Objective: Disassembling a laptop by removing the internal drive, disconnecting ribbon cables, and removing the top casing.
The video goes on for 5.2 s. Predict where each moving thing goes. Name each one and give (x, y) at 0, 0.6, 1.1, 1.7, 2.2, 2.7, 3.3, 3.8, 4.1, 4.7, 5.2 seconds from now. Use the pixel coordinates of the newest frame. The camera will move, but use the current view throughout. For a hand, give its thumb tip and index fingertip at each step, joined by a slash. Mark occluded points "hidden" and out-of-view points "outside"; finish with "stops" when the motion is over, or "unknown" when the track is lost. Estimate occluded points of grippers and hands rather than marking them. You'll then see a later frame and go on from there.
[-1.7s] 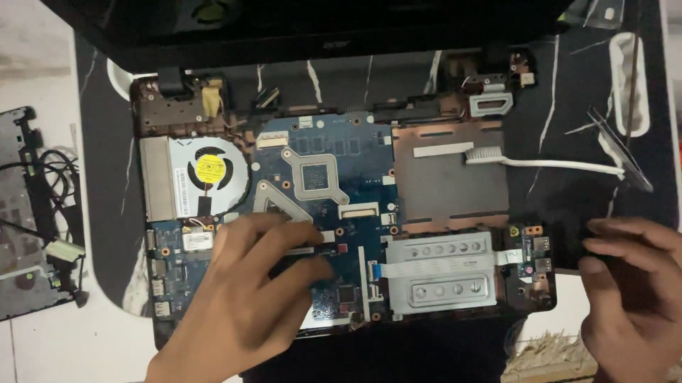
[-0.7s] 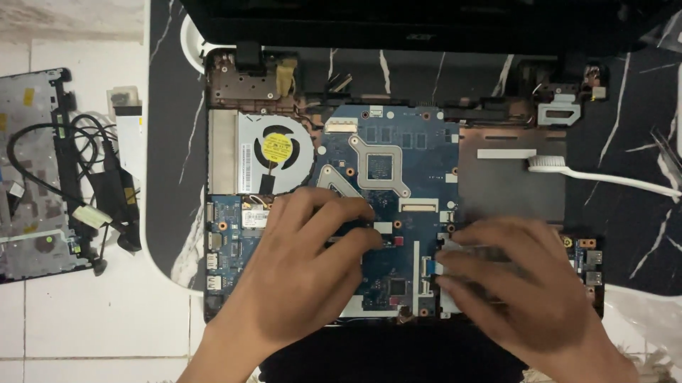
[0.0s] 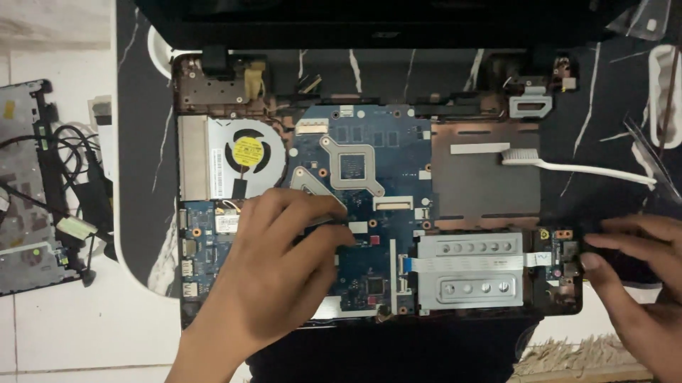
white ribbon cable with blue tab: (474, 263) (474, 263) (474, 263) (474, 263) (474, 263) hidden hidden (422, 264) (429, 266) (431, 270) (445, 278)
left hand: (329, 244)/(348, 242) (338, 243)/(354, 240) (360, 255)/(373, 247) (413, 284)/(410, 250) (408, 277)/(408, 252) (389, 274)/(388, 246) (379, 277)/(375, 250) (369, 275)/(370, 243) (371, 275)/(372, 245) (378, 277)/(377, 249) (380, 280)/(383, 262)
right hand: (588, 254)/(589, 238) (611, 254)/(615, 235) (588, 264)/(584, 244) (616, 265)/(610, 253) (527, 279)/(524, 268) (407, 282)/(408, 262) (402, 277)/(404, 258) (400, 278)/(405, 263) (411, 282)/(412, 257) (409, 283)/(411, 265) (422, 295)/(425, 276)

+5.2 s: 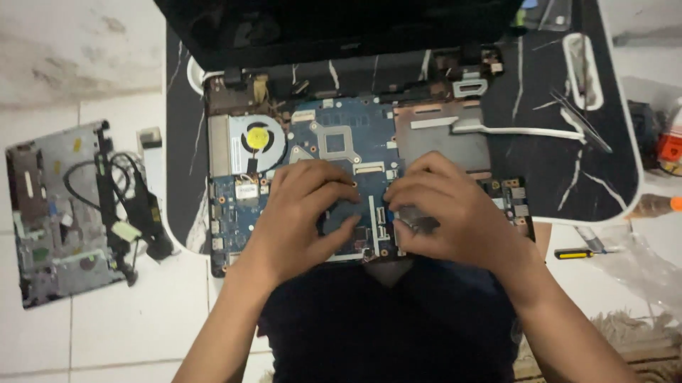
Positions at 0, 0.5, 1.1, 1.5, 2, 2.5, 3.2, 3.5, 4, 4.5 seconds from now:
white ribbon cable with blue tab: (408, 214) (417, 213) (432, 196) (427, 197) (439, 213) stops
left hand: (357, 217)/(357, 202) (354, 222)/(358, 196) (310, 174)/(310, 148) (307, 176)/(308, 150) (308, 178)/(309, 147) (307, 184)/(311, 152) (305, 176)/(308, 154) stops
right hand: (387, 221)/(387, 205) (394, 220)/(380, 199) (408, 208)/(389, 207) (411, 208)/(392, 206) (483, 172)/(469, 162) (551, 220)/(542, 196) (516, 233)/(500, 183) (520, 236)/(494, 187) (522, 242)/(503, 187) (553, 241)/(540, 191)

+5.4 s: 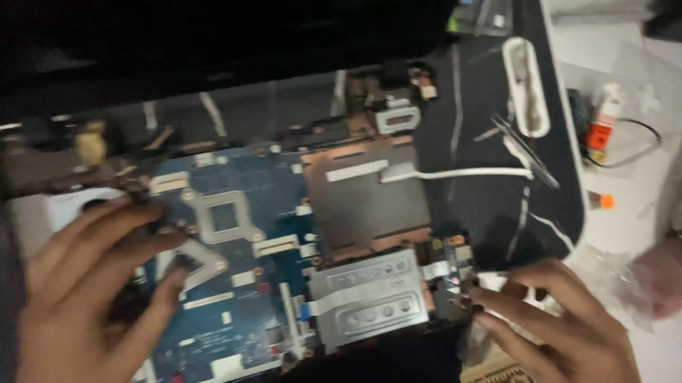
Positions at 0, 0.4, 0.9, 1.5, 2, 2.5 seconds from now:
opened black Acer laptop: (247, 214) (247, 214) (247, 214) (247, 214) (247, 214) (232, 182)
left hand: (179, 270)/(180, 237) (174, 273)/(176, 238) (182, 276)/(172, 237) (185, 267)/(180, 231) (3, 255)/outside (29, 248)/(38, 227)
right hand: (486, 320)/(469, 290) (524, 224)/(525, 203) (582, 188)/(582, 171) (520, 91)/(523, 74) (488, 99)/(491, 99) outside

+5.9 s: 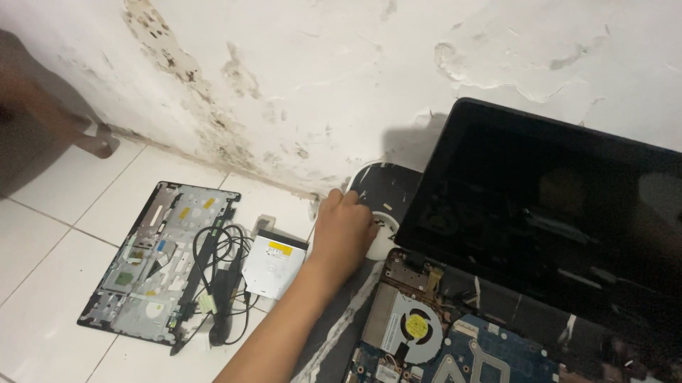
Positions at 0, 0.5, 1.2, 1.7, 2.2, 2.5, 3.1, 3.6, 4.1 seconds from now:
small dark screws: (379, 223) (374, 224) (375, 229) (371, 229) (363, 226) (361, 225) (358, 213) stops
left hand: (369, 228)/(365, 224) (364, 234)/(363, 226) (373, 230)/(372, 230) (366, 229)/(369, 234) (362, 226)/(366, 223) (358, 222)/(362, 220) (355, 209)/(358, 212) stops

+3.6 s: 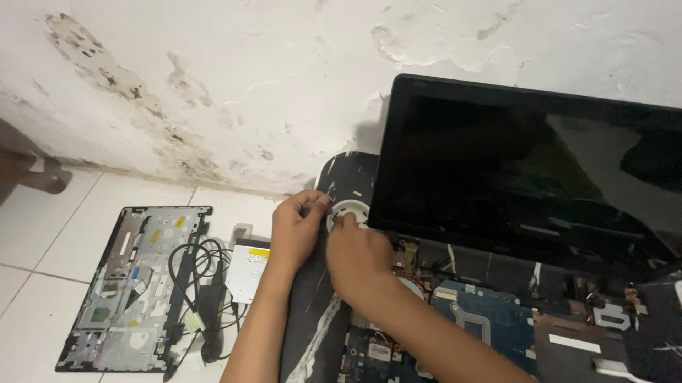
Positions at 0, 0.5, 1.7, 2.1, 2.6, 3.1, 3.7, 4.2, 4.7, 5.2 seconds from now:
opened black Acer laptop: (492, 309) (492, 309) (492, 309) (492, 309) (492, 309) (484, 314) (452, 299) (475, 317) (468, 311) (466, 312)
small dark screws: (326, 201) (329, 200) (336, 212) (331, 205) (332, 186) hidden hidden hidden hidden hidden
left hand: (324, 200)/(330, 203) (325, 198)/(329, 202) (334, 210)/(338, 211) (327, 203)/(332, 206) (318, 191)/(328, 197) (352, 175)/(360, 183) (315, 165)/(314, 163) (340, 166)/(347, 156) (318, 163)/(322, 172) (328, 232)/(335, 237)
right hand: (349, 250)/(346, 235) (343, 249)/(345, 230) (339, 215)/(350, 236) (349, 233)/(358, 253) (495, 297)/(495, 284) unknown

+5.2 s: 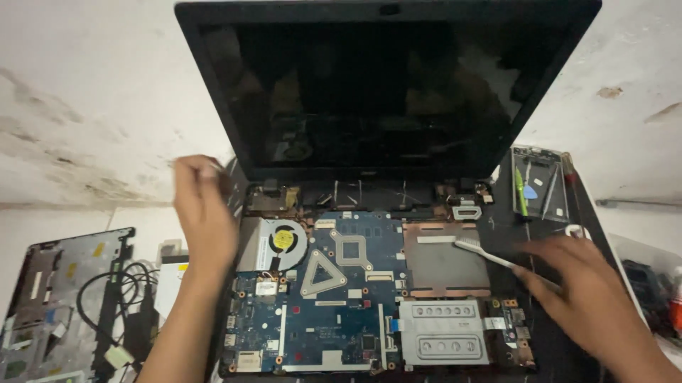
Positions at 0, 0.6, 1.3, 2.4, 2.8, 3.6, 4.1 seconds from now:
white toothbrush: (509, 265) (531, 216) (598, 202) (622, 211) (581, 204) (593, 210) (573, 205)
left hand: (206, 168)/(219, 175) (431, 257)/(425, 258) (528, 169)/(520, 186) (408, 216)/(411, 209) (268, 213)/(269, 205) (298, 191)/(290, 199) (301, 199)/(296, 209)
right hand: (521, 275)/(520, 251) (541, 218)/(539, 215) (563, 203)/(567, 202) (585, 211)/(582, 216) (544, 216)/(562, 225) (565, 212)/(576, 222) (583, 207)/(570, 220)

